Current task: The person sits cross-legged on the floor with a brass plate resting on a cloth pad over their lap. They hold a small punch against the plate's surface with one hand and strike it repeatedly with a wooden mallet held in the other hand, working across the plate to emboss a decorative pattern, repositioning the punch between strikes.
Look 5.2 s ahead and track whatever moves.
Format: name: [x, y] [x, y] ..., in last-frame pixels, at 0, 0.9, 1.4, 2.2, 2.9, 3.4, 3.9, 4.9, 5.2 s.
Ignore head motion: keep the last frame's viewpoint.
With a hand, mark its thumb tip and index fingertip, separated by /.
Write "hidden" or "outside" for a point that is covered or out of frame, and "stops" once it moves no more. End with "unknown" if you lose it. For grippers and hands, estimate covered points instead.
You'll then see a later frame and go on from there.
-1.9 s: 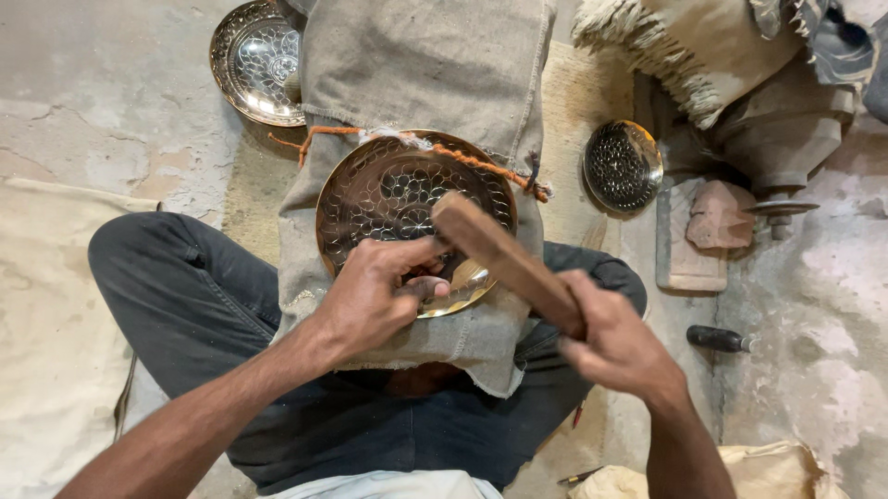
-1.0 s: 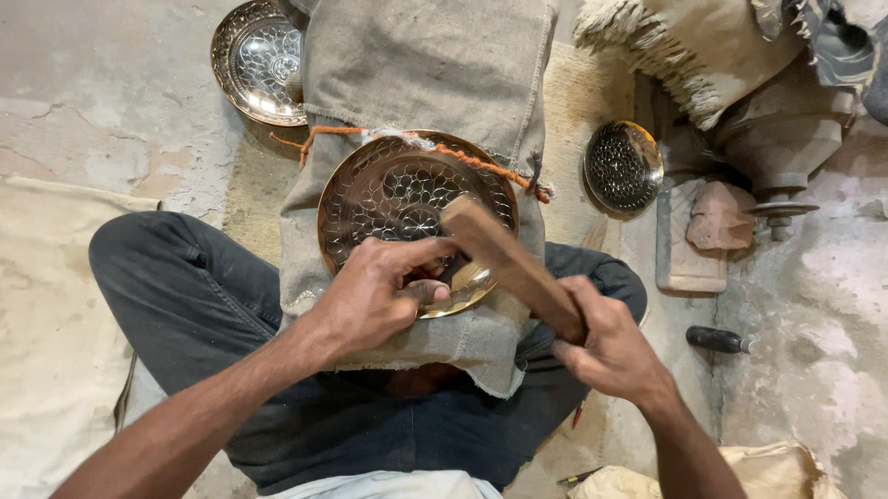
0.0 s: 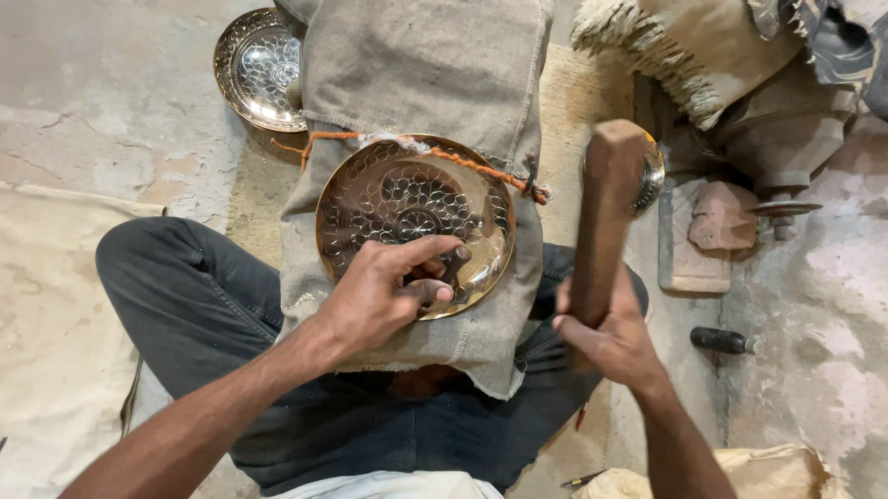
wooden mallet stick: [601, 236] [577, 220] [527, 259] [538, 241] [540, 246] [622, 212] [530, 241] [562, 242] [519, 257]
right hand: [561, 324]/[574, 283] [573, 312]/[569, 257] [570, 324]/[555, 281] [556, 319]/[561, 270] [555, 319]/[561, 270] [549, 302]/[563, 274] [556, 307]/[562, 257] [566, 317]/[555, 277] [567, 315]/[557, 274]

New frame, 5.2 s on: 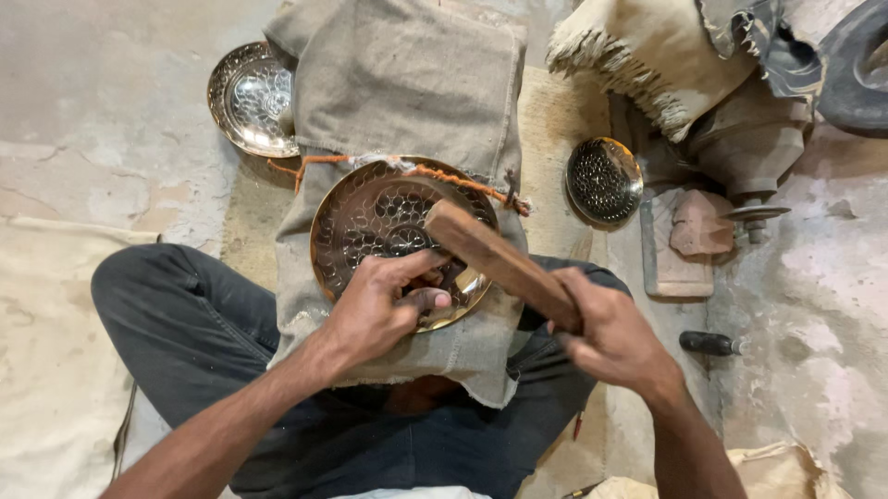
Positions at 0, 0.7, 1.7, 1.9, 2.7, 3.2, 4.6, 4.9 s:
wooden mallet stick: [509, 270] [495, 254] [545, 324] [519, 338] [505, 316] [552, 306] [540, 292] [519, 313]
small dark metal punch: [450, 272] [451, 275] [439, 293] [439, 291] [430, 280] [437, 279] stops
left hand: [450, 298]/[459, 262] [451, 302]/[464, 260] [421, 318]/[448, 273] [417, 315]/[451, 274] [422, 305]/[441, 274] [421, 308]/[442, 261] [433, 304]/[447, 260] [433, 302]/[449, 261]
right hand: [559, 325]/[547, 285] [535, 311]/[535, 265] [536, 375]/[527, 341] [515, 388]/[511, 367] [526, 363]/[524, 339] [537, 375]/[531, 352] [537, 353]/[533, 316] [535, 360]/[528, 331]

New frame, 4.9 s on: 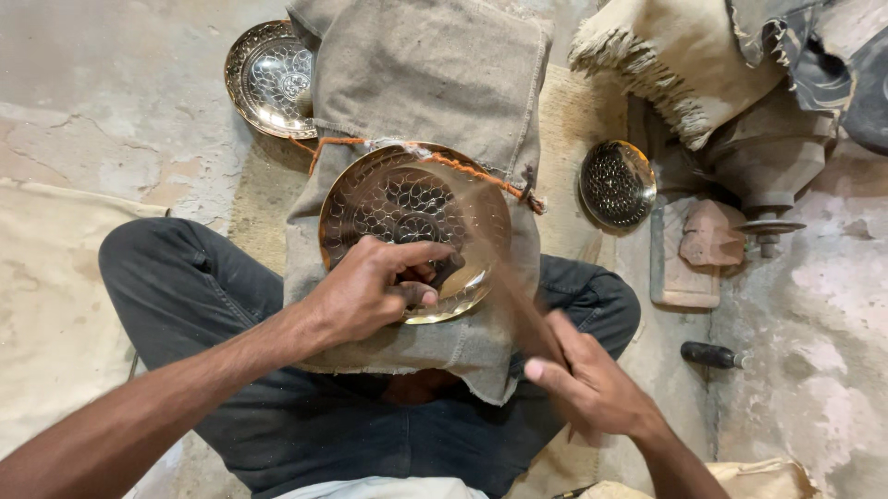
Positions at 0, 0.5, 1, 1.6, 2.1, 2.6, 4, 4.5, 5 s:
wooden mallet stick: [522, 312] [544, 302] [543, 298] [517, 290] [552, 284] [547, 298] [515, 279] [539, 277] [553, 275]
right hand: [535, 360]/[529, 331] [548, 357]/[544, 335] [549, 356]/[551, 335] [544, 343]/[542, 317] [552, 338]/[542, 309] [540, 350]/[542, 332] [542, 323]/[543, 304] [549, 330]/[544, 309] [544, 338]/[546, 323]

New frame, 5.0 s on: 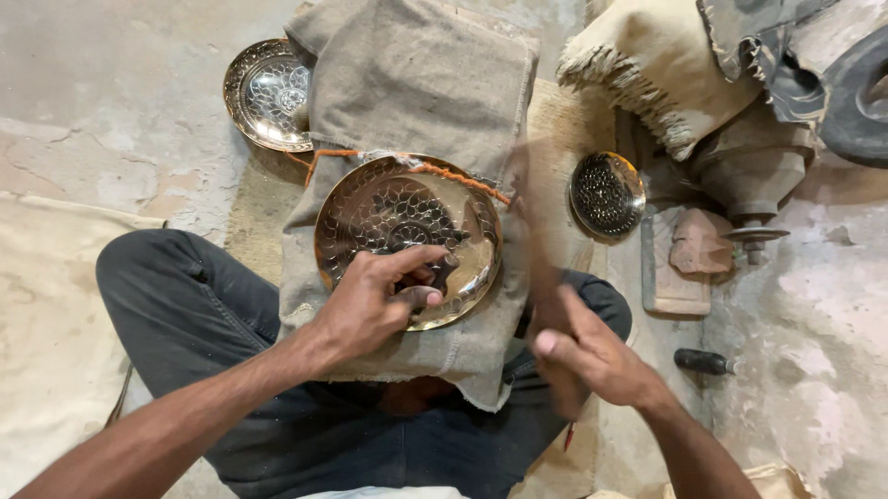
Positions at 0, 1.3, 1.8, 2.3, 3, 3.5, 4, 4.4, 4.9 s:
wooden mallet stick: [547, 284] [514, 284] [543, 265] [544, 288] [511, 275] [523, 163] [531, 279] [555, 293] [533, 282]
small dark metal punch: [443, 270] [442, 272] [447, 269] [449, 270] [445, 269] [416, 260] [443, 284] [444, 284] [437, 277]
left hand: [436, 295]/[443, 253] [449, 297]/[456, 258] [448, 295]/[453, 248] [450, 295]/[457, 250] [446, 297]/[457, 261] [413, 293]/[424, 245] [429, 315]/[454, 268] [426, 312]/[450, 264] [433, 308]/[447, 262]
right hand: [538, 346]/[541, 332] [555, 330]/[550, 311] [554, 332]/[548, 309] [548, 343]/[552, 329] [546, 330]/[555, 319] [489, 251]/[513, 204] [528, 350]/[544, 296] [541, 356]/[550, 320] [548, 344]/[556, 294]

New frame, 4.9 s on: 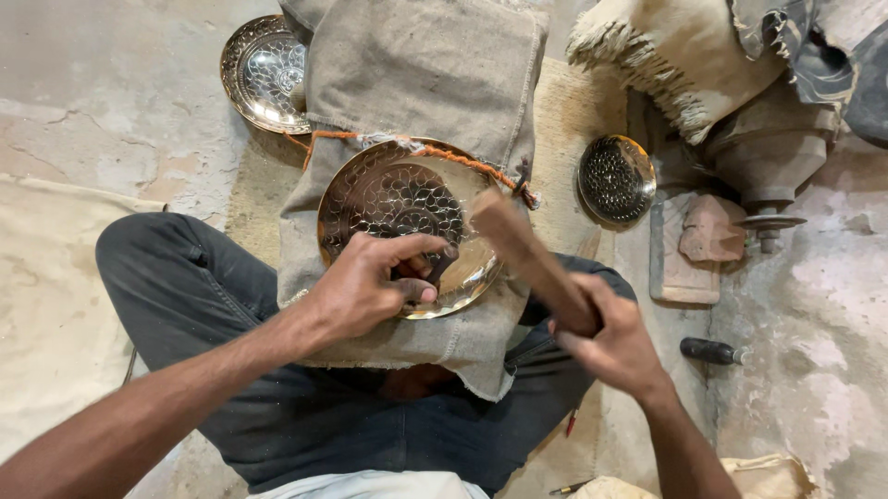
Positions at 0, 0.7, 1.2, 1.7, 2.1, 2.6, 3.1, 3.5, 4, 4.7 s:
wooden mallet stick: [538, 269] [520, 281] [522, 263] [544, 241] [548, 246] [580, 219] [554, 228] [536, 246] [549, 230] [612, 210]
small dark metal punch: [441, 263] [439, 262] [442, 262] [445, 263] [453, 266] [448, 261] [449, 259] [450, 259] [452, 259] [462, 264]
left hand: [436, 294]/[451, 248] [434, 288]/[445, 246] [435, 288]/[450, 245] [432, 289]/[452, 246] [441, 293]/[463, 250] [443, 293]/[457, 249] [445, 287]/[457, 241] [445, 286]/[458, 242] [444, 285]/[458, 243] [452, 293]/[470, 248]
right hand: [553, 331]/[561, 281] [550, 339]/[553, 292] [538, 330]/[547, 284] [529, 324]/[542, 283] [544, 317]/[564, 268] [544, 312]/[564, 264] [544, 318]/[549, 268] [549, 319]/[557, 270] [545, 314]/[556, 263] [551, 297]/[576, 244]

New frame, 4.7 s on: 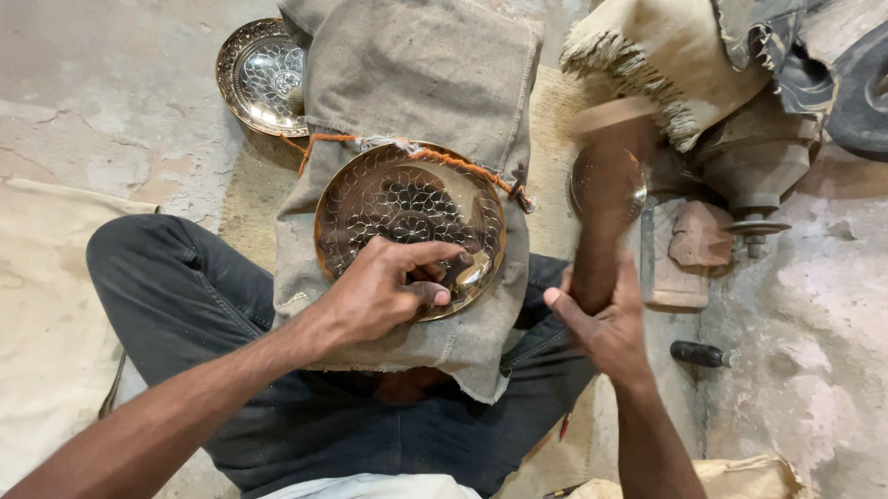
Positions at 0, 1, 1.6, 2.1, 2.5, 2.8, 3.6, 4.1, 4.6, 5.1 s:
wooden mallet stick: [604, 215] [513, 253] [545, 245] [520, 260] [540, 252] [539, 251] [558, 237] [531, 267] [536, 260] [557, 244]
right hand: [544, 301]/[569, 248] [551, 316]/[546, 268] [553, 320]/[547, 276] [548, 325]/[546, 275] [554, 334]/[543, 273] [560, 309]/[572, 255] [578, 307]/[573, 254] [584, 312]/[573, 267] [578, 312]/[570, 271] [567, 309]/[565, 258]

